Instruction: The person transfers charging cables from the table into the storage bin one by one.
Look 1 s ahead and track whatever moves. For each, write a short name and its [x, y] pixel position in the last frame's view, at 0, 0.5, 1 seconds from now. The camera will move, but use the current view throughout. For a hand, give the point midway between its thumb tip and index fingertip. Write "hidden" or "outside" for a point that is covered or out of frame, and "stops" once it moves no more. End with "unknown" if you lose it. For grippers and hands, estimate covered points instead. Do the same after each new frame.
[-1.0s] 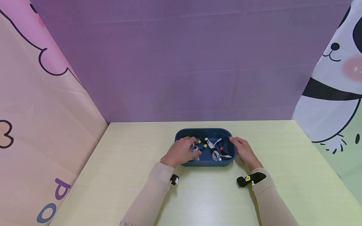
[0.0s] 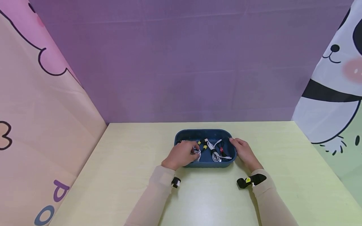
left hand: [194, 151] [184, 142] [171, 139]

